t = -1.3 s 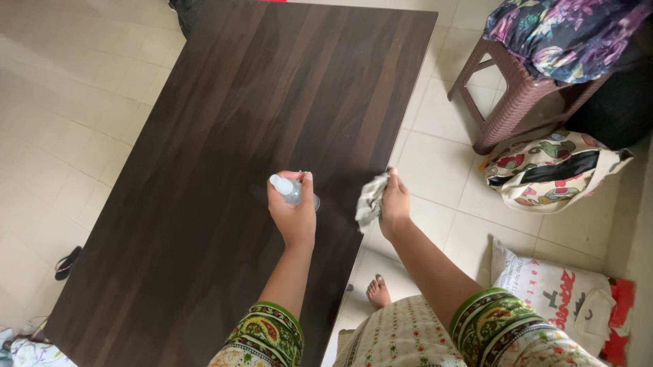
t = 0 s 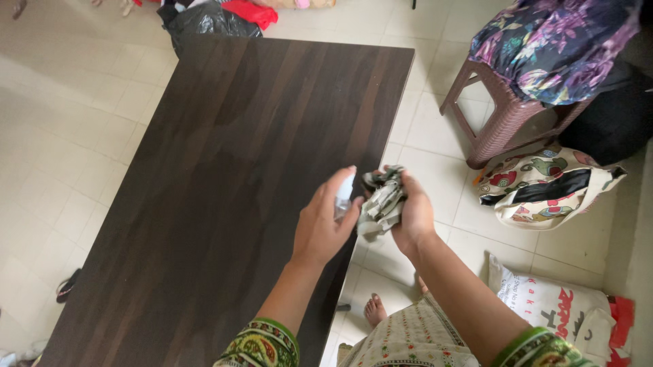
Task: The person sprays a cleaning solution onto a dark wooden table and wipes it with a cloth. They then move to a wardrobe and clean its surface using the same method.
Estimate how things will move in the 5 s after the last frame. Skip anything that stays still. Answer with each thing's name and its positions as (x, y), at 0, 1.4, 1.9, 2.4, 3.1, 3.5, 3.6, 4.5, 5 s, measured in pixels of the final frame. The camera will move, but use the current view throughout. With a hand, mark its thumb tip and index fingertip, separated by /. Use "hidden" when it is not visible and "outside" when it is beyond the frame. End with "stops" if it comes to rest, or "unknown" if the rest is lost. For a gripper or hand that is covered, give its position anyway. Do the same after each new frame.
small clear spray bottle: (342, 200) (326, 231) (314, 208) (318, 188) (319, 187) (326, 177) (327, 171) (337, 155) (335, 156)
green and white striped cloth: (382, 202) (371, 203) (367, 224) (371, 209) (376, 191) (384, 159) (388, 147) (395, 137) (392, 169)
left hand: (360, 201)/(349, 168) (341, 216)/(324, 186) (336, 195)/(324, 192) (335, 171)/(321, 169) (336, 171)/(319, 166) (340, 160)/(328, 160) (343, 155)/(330, 155) (352, 143)/(341, 139) (349, 143)/(338, 139)
right hand: (408, 172)/(388, 170) (391, 181)/(366, 177) (378, 204)/(381, 186) (379, 194)/(376, 188) (382, 176)/(379, 179) (384, 171)/(395, 147) (389, 159)/(399, 136) (397, 150)/(401, 127) (402, 148)/(397, 144)

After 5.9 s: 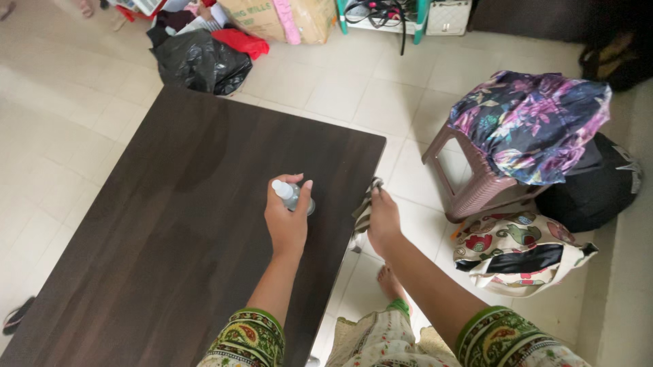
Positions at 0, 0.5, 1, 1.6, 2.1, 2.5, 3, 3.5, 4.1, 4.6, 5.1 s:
small clear spray bottle: (292, 197) (301, 193) (307, 189) (294, 177) (290, 152) (288, 145) (290, 115) (291, 88) (282, 80) (275, 90) (265, 102)
green and white striped cloth: (364, 212) (374, 170) (370, 213) (371, 177) (359, 170) (363, 160) (363, 137) (329, 85) (308, 75) (301, 80) (296, 95)
left hand: (308, 183)/(297, 180) (317, 179)/(307, 176) (323, 175)/(314, 172) (312, 165)/(300, 162) (307, 144)/(296, 139) (306, 136)/(292, 131) (303, 101)/(289, 102) (297, 73)/(274, 58) (287, 68)/(264, 55) (279, 76)/(256, 61) (268, 86)/(245, 75)
right hand: (375, 192)/(364, 195) (375, 179)/(388, 156) (381, 204)/(384, 190) (381, 156)/(372, 157) (372, 141)/(367, 138) (350, 134)/(352, 144) (359, 114)/(351, 115) (325, 58)/(322, 66) (307, 50)/(290, 67) (300, 51)/(283, 70) (296, 62)/(278, 82)

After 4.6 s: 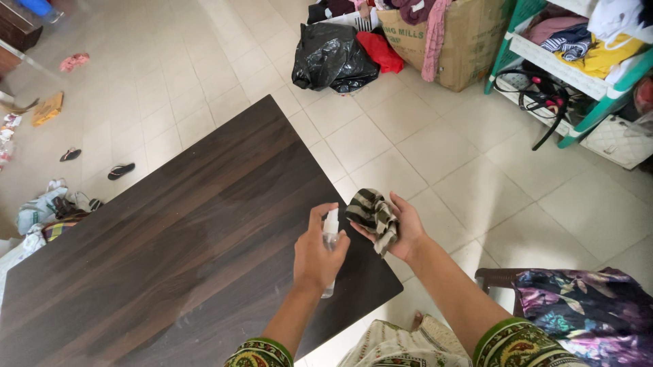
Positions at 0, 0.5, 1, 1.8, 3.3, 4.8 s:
small clear spray bottle: (331, 245) (313, 255) (304, 253) (302, 238) (317, 234) (316, 216)
green and white striped cloth: (374, 217) (359, 233) (399, 248) (411, 258) (381, 198) (356, 166)
left hand: (344, 233)/(332, 206) (326, 240)/(313, 216) (314, 238)/(285, 219) (306, 221)/(303, 225) (321, 218)/(288, 218) (314, 203)/(286, 205)
right hand: (391, 192)/(366, 196) (378, 204)/(352, 208) (414, 219)/(408, 201) (409, 225)/(397, 227) (376, 171)/(371, 181) (370, 165)/(348, 172)

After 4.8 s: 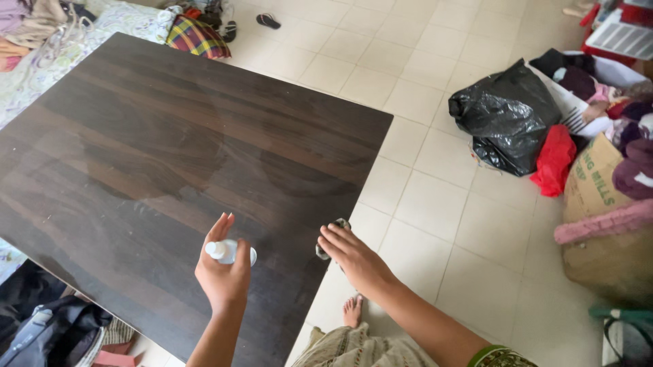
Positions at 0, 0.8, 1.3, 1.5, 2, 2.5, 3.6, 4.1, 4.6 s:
small clear spray bottle: (230, 252) (225, 349) (196, 366) (169, 360) (161, 357) (207, 344) (238, 360) outside outside
green and white striped cloth: (332, 240) (318, 238) (246, 295) (235, 271) (331, 176) (249, 226) (257, 153) (314, 137) (210, 207)
left hand: (241, 241)/(222, 216) (227, 333)/(196, 322) (196, 347)/(162, 343) (169, 341)/(135, 340) (158, 338)/(124, 341) (200, 326)/(166, 338) (226, 344)/(192, 363) (201, 359)/outside outside
right hand: (343, 252)/(318, 237) (316, 259)/(294, 244) (251, 316)/(220, 309) (236, 277)/(207, 267) (332, 188)/(315, 168) (256, 237)/(227, 228) (252, 159)/(230, 150) (315, 139)/(298, 124) (217, 217)/(188, 208)

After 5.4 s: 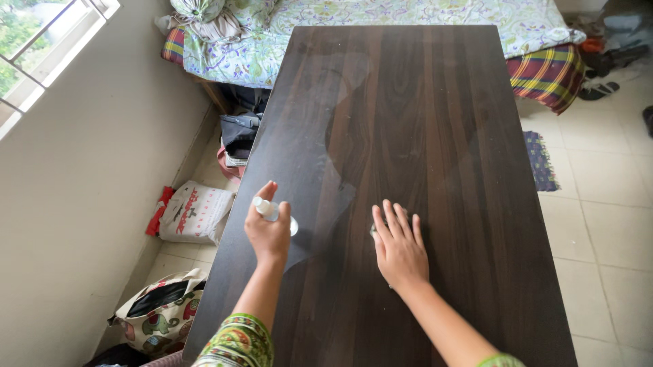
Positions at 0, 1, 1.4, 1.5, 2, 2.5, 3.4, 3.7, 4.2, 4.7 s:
small clear spray bottle: (274, 214) (241, 251) (165, 288) (150, 290) (138, 252) (171, 233) (192, 207) (201, 198) (196, 190) (205, 187)
green and white striped cloth: (388, 224) (436, 253) (252, 341) (230, 336) (211, 264) (312, 258) (307, 186) (305, 235) (263, 166) (333, 197)
left hand: (283, 204)/(271, 183) (249, 240)/(235, 218) (178, 274)/(160, 256) (162, 277)/(142, 261) (151, 239)/(135, 222) (181, 226)/(173, 207) (202, 198)/(193, 182) (211, 190)/(203, 175) (205, 184)/(197, 169) (214, 180)/(207, 165)
right hand: (376, 236)/(378, 208) (429, 260)/(434, 231) outside/(229, 343) outside/(206, 343) (209, 278)/(193, 253) (306, 258)/(316, 229) (302, 183)/(305, 160) (300, 235)/(309, 208) (259, 167)/(258, 143) (334, 192)/(350, 169)

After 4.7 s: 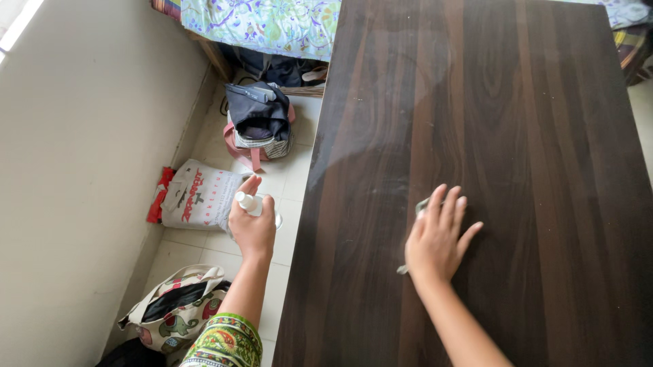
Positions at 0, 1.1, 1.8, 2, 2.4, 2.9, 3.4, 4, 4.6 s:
small clear spray bottle: (256, 207) (225, 217) (229, 241) (227, 257) (233, 282) (251, 296) outside outside outside
green and white striped cloth: (421, 219) (429, 152) (313, 229) (376, 260) (407, 196) (379, 340) outside outside outside
left hand: (267, 197)/(255, 177) (237, 208)/(223, 186) (240, 230)/(225, 210) (238, 247)/(222, 224) (246, 272)/(231, 247) (265, 283)/(250, 260) outside/(250, 357) outside outside
right hand: (422, 214)/(444, 186) (427, 137)/(456, 119) (312, 245)/(301, 216) (377, 270)/(375, 237) (403, 205)/(406, 183) (371, 358)/(358, 323) outside/(597, 361) outside outside

